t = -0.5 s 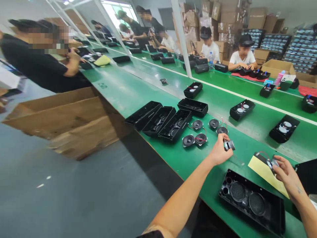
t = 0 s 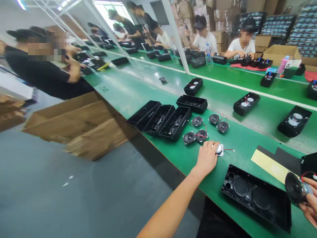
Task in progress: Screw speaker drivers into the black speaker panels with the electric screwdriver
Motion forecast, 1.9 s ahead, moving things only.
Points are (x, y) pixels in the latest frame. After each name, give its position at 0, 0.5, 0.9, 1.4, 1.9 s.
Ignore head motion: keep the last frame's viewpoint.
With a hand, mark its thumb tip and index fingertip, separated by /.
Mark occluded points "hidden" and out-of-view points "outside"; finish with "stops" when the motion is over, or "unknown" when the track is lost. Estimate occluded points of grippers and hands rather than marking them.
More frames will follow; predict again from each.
round speaker driver with red wire: (296, 188) (287, 196) (270, 199) (265, 194) (264, 193)
round speaker driver with red wire: (218, 149) (235, 166) (245, 184) (247, 186) (247, 187)
left hand: (216, 155)/(220, 145) (231, 169)/(233, 157) (244, 194)/(248, 178) (244, 200)/(245, 183) (246, 199)/(245, 185)
right hand: (305, 190)/(301, 180) (290, 203)/(291, 190) (274, 209)/(273, 192) (269, 206)/(265, 191) (270, 206)/(265, 191)

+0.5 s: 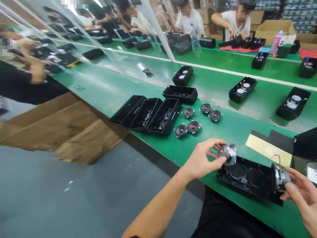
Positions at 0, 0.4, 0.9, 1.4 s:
round speaker driver with red wire: (280, 177) (264, 181) (259, 177) (258, 177)
round speaker driver with red wire: (228, 154) (238, 170) (241, 172) (242, 172)
left hand: (224, 158)/(226, 145) (238, 179)/(242, 164) (240, 184)/(240, 169) (241, 183)/(240, 170)
right hand: (283, 183)/(284, 170) (268, 190)/(267, 175) (263, 187)/(259, 174) (264, 187)/(259, 174)

